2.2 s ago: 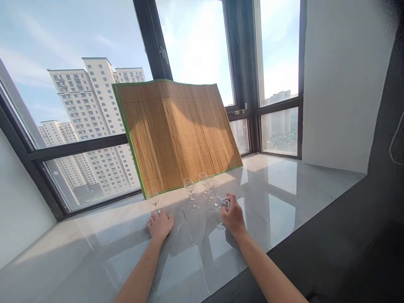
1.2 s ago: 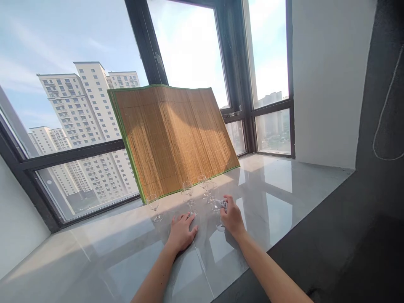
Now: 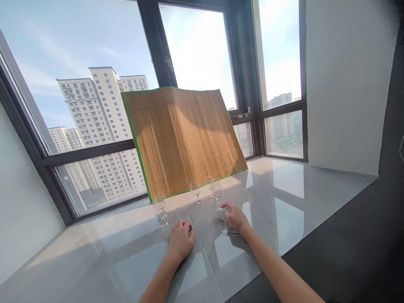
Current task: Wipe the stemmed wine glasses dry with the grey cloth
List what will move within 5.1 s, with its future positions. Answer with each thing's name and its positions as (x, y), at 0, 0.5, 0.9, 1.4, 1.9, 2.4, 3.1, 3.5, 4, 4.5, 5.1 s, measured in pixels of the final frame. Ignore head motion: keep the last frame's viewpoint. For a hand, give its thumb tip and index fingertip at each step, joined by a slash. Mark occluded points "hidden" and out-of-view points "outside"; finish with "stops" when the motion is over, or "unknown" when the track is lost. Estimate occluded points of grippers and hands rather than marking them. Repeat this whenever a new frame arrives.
grey cloth: (225, 214) (215, 218) (212, 222) (198, 227) (212, 214) (217, 208) (209, 213) (201, 216) (190, 214) (183, 214) (200, 204)
stemmed wine glass: (222, 215) (212, 207) (206, 209) (188, 211) (164, 220) (160, 225) stops
stemmed wine glass: (216, 194) (216, 194) (216, 194) (216, 194) (216, 194) (215, 195) (204, 199) (196, 202) (186, 199) (177, 197) (177, 196)
left hand: (192, 231)/(192, 230) (193, 231)/(197, 228) (195, 229)/(202, 220) (195, 223)/(196, 216) (180, 235)/(175, 229) (182, 239)/(175, 237) (196, 232)/(195, 247) (193, 222)/(193, 238) (186, 217)/(188, 233) (190, 218)/(190, 235) (191, 220)/(190, 236)
right hand: (228, 213)/(222, 209) (220, 216)/(214, 212) (217, 221)/(207, 216) (201, 229)/(188, 226) (214, 215)/(209, 210) (219, 209)/(218, 201) (213, 218)/(205, 210) (206, 220)/(198, 212) (194, 217)/(187, 209) (188, 217)/(180, 209) (203, 206)/(197, 199)

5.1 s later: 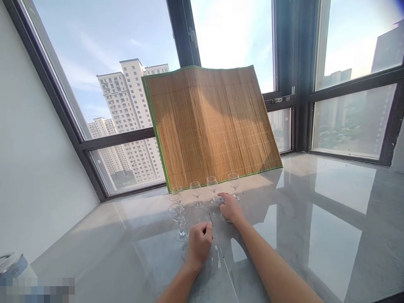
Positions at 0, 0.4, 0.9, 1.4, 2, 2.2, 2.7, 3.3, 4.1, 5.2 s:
grey cloth: (220, 202) (214, 203) (212, 206) (202, 216) (233, 199) (231, 198) (222, 210) (217, 221) (217, 230) (242, 202)
stemmed wine glass: (213, 188) (211, 188) (208, 192) (195, 202) stops
stemmed wine glass: (235, 185) (235, 185) (235, 185) (235, 185) (234, 184) (234, 184) (219, 194) (210, 205) (201, 213) (199, 215)
left hand: (210, 221)/(209, 240) (212, 223)/(211, 241) (213, 224)/(212, 242) (213, 224)/(211, 241) (212, 224)/(210, 242) (212, 224)/(210, 241) (212, 223)/(211, 241) (214, 225)/(211, 242) (215, 226)/(211, 242) (206, 229)/(200, 239)
right hand: (225, 206)/(217, 197) (221, 208)/(211, 197) (220, 210)/(208, 203) (211, 221)/(198, 215) (234, 203)/(231, 194) (235, 204)/(230, 192) (228, 214)/(217, 206) (225, 226)/(210, 218) (215, 235)/(203, 229) (243, 204)/(247, 197)

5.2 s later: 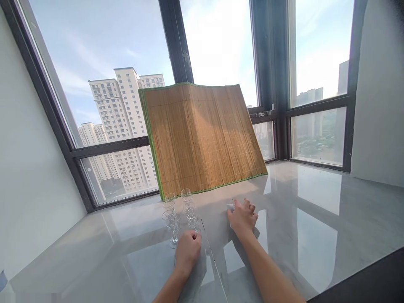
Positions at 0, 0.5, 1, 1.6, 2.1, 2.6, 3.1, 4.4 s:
grey cloth: (232, 207) (226, 212) (217, 218) (211, 215) (209, 213) (220, 206) (219, 215) (214, 220)
stemmed wine glass: (191, 221) (191, 221) (195, 223) (203, 217) (203, 220) (208, 218) (210, 221) (209, 225)
left hand: (198, 233)/(193, 243) (194, 230)/(190, 230) (196, 229)/(196, 229) (199, 225)/(201, 232) (198, 230)/(200, 235) (200, 231)/(203, 237) (201, 232)/(204, 238) (202, 235)/(204, 239)
right hand: (232, 209)/(235, 202) (232, 216)/(226, 211) (221, 216)/(217, 214) (212, 215)/(215, 201) (210, 215)/(207, 204) (221, 209)/(219, 198) (219, 213)/(214, 203) (221, 224)/(210, 214)

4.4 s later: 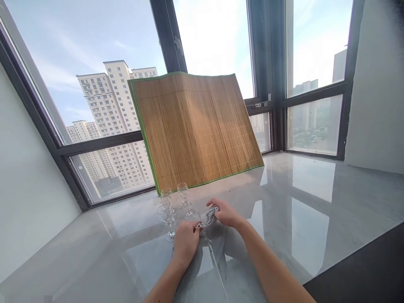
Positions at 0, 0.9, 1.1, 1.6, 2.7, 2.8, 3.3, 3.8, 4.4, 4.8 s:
grey cloth: (211, 213) (211, 212) (212, 211) (211, 207) (209, 204) (207, 209) (210, 209) (209, 206) (216, 197) (216, 206)
stemmed wine glass: (206, 219) (204, 218) (203, 218) (202, 216) (202, 218) (202, 219) (200, 210) (194, 207) (209, 214) (209, 215)
left hand: (199, 229)/(202, 233) (198, 227)/(198, 235) (197, 227)/(198, 234) (197, 225)/(198, 234) (197, 226)/(197, 234) (198, 229)/(198, 234) (198, 219)/(197, 229) (194, 217)/(196, 226) (204, 225)/(204, 232) (199, 225)/(200, 231)
right hand: (218, 217)/(207, 208) (218, 217)/(207, 203) (219, 216)/(208, 202) (217, 213)/(209, 200) (214, 208)/(206, 196) (211, 211)/(202, 200) (215, 213)/(209, 194) (207, 207)/(209, 191) (215, 197)/(219, 184) (215, 210)/(211, 195)

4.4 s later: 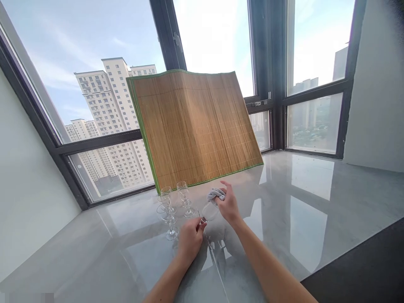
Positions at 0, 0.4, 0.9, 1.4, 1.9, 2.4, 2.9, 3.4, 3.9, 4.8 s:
grey cloth: (217, 195) (216, 204) (219, 199) (209, 218) (208, 218) (205, 222) (202, 221) (212, 202) (224, 196) (225, 195)
stemmed wine glass: (167, 221) (167, 221) (167, 221) (167, 221) (167, 221) (167, 221) (167, 221) (167, 221) (164, 217) (185, 213)
stemmed wine glass: (209, 212) (209, 213) (198, 207) (183, 208) (194, 209) (194, 209) (193, 208) (208, 193) (223, 189) (224, 189)
left hand: (204, 223)/(204, 230) (199, 223)/(200, 229) (200, 216)/(199, 229) (195, 212)/(197, 219) (199, 220)/(203, 223) unknown
right hand: (215, 196)/(219, 183) (215, 208)/(211, 193) (214, 201)/(218, 191) (211, 223)/(203, 209) (212, 217)/(203, 202) (209, 222)/(199, 204) (204, 220)/(198, 203) (212, 201)/(216, 190) (223, 195)/(233, 184) (223, 194)/(233, 184)

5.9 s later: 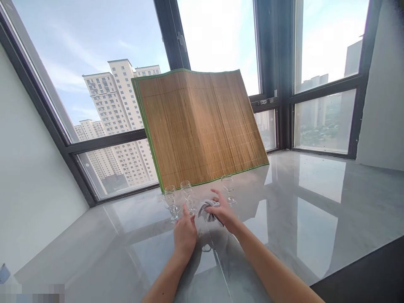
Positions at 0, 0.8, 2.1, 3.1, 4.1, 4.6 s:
grey cloth: (208, 209) (217, 204) (216, 206) (212, 210) (211, 215) (206, 223)
stemmed wine glass: (196, 211) (206, 213) (210, 213) (203, 208) (194, 206) (196, 212)
left hand: (192, 216)/(187, 203) (198, 223)/(199, 223) (206, 221)/(205, 227) (196, 214)/(198, 224) (197, 213)/(198, 220) (205, 220)/(209, 222)
right hand: (208, 209)/(211, 191) (217, 205)/(217, 192) (217, 199)/(218, 190) (212, 203)/(211, 193) (211, 212)/(205, 197) (207, 219)/(203, 203)

